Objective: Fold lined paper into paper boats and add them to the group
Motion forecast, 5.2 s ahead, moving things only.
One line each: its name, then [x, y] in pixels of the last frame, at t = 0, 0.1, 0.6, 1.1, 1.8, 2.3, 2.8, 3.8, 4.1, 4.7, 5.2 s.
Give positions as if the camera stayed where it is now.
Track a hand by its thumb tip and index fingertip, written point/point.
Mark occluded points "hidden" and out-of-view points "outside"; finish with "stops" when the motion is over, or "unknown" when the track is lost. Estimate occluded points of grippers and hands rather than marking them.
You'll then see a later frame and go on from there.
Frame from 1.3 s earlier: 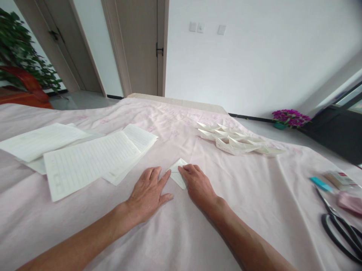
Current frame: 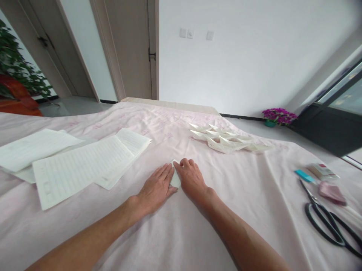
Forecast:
folded paper boat: [175, 175] [176, 174] [176, 174] [176, 158] [179, 162] [179, 172] [178, 169] stops
left hand: [176, 187]/[175, 170] [176, 183]/[176, 172] [173, 169]/[179, 162] [170, 159]/[165, 163] [173, 166]/[172, 156] [176, 171]/[175, 174] [167, 172]/[172, 172] [166, 167]/[164, 170] stops
right hand: [183, 173]/[175, 166] [185, 169]/[178, 163] [192, 166]/[185, 161] [198, 159]/[194, 152] [189, 165]/[190, 169] [187, 172]/[182, 169] [189, 174]/[186, 175] [187, 166]/[189, 171] [186, 165]/[188, 169] [186, 167]/[188, 169] [188, 165]/[188, 169]

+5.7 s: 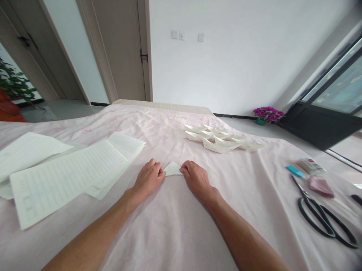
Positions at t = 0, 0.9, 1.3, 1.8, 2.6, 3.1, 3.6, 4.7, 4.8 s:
left hand: [161, 172]/[162, 174] [168, 175]/[173, 170] [167, 175]/[173, 168] [168, 176]/[175, 168] [168, 174]/[175, 167] [174, 180]/[177, 170] [174, 182]/[178, 170] [172, 178]/[177, 171] [173, 176]/[178, 171]
right hand: [183, 169]/[184, 170] [182, 168]/[181, 170] [181, 168]/[178, 167] [180, 168]/[176, 167] [179, 169]/[174, 164] [181, 168]/[176, 164] [183, 171]/[183, 163] [179, 181]/[174, 178] [181, 180]/[174, 178]

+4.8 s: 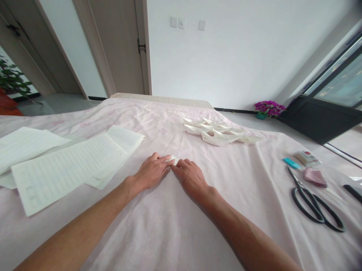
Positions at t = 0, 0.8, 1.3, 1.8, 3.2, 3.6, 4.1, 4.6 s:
left hand: [171, 168]/[176, 163] [163, 162]/[172, 158] [166, 162]/[168, 154] [164, 163]/[168, 154] [168, 164]/[175, 149] [167, 165]/[173, 154] [168, 163]/[168, 164] [167, 161]/[166, 170]
right hand: [179, 171]/[173, 169] [180, 168]/[173, 168] [179, 167]/[173, 168] [181, 167]/[174, 169] [189, 162]/[187, 163] [187, 157]/[183, 157] [184, 159]/[182, 157] [186, 157]/[185, 159]

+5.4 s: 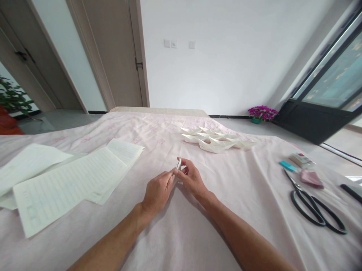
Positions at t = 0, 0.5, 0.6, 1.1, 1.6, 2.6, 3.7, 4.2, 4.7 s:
folded paper boat: [178, 168] [176, 173] [176, 173] [171, 171] [173, 179] [174, 181] [173, 180] [173, 181] [170, 183]
left hand: [173, 175]/[175, 179] [174, 175]/[180, 171] [173, 176]/[179, 168] [169, 176]/[173, 172] [164, 177]/[172, 170] [165, 185]/[175, 179] [173, 200]/[179, 189] [168, 201]/[177, 192] [169, 201]/[178, 192]
right hand: [176, 170]/[177, 160] [176, 171]/[174, 162] [177, 171]/[173, 162] [177, 176]/[171, 162] [183, 176]/[178, 169] [182, 184]/[173, 180] [179, 178]/[181, 174] [179, 173]/[181, 170] [168, 170]/[171, 163]

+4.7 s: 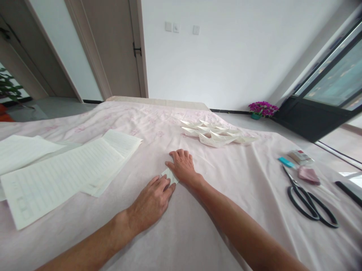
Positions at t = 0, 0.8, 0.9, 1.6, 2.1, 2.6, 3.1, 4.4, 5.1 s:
folded paper boat: [170, 176] [170, 164] [169, 170] [168, 171] [169, 172] [171, 173] [179, 160] [172, 166] [173, 166]
left hand: [168, 195]/[177, 186] [156, 178]/[166, 164] [155, 179]/[168, 166] [162, 185]/[171, 180] [162, 189]/[171, 184] [162, 184]/[170, 173] [171, 174]/[166, 171] [165, 166]/[170, 163] [164, 166]/[169, 164]
right hand: [168, 163]/[171, 156] [175, 167]/[176, 170] [173, 172]/[174, 175] [179, 172]/[170, 168] [179, 168]/[171, 161] [176, 168]/[172, 159] [186, 159]/[186, 152] [178, 163]/[174, 161] [180, 161]/[176, 163]

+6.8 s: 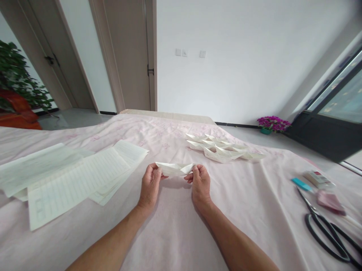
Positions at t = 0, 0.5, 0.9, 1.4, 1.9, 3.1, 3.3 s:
left hand: [160, 167]/[162, 167] [162, 168]/[161, 172] [158, 167]/[159, 170] [161, 168]/[161, 172] [170, 172]/[168, 169] [172, 177]/[171, 169] [172, 177]/[173, 174]
right hand: [194, 165]/[193, 169] [193, 165]/[192, 170] [185, 168]/[186, 166] [180, 171]/[181, 172] [183, 169]/[184, 172] [181, 172]/[179, 173] [180, 173]/[178, 174]

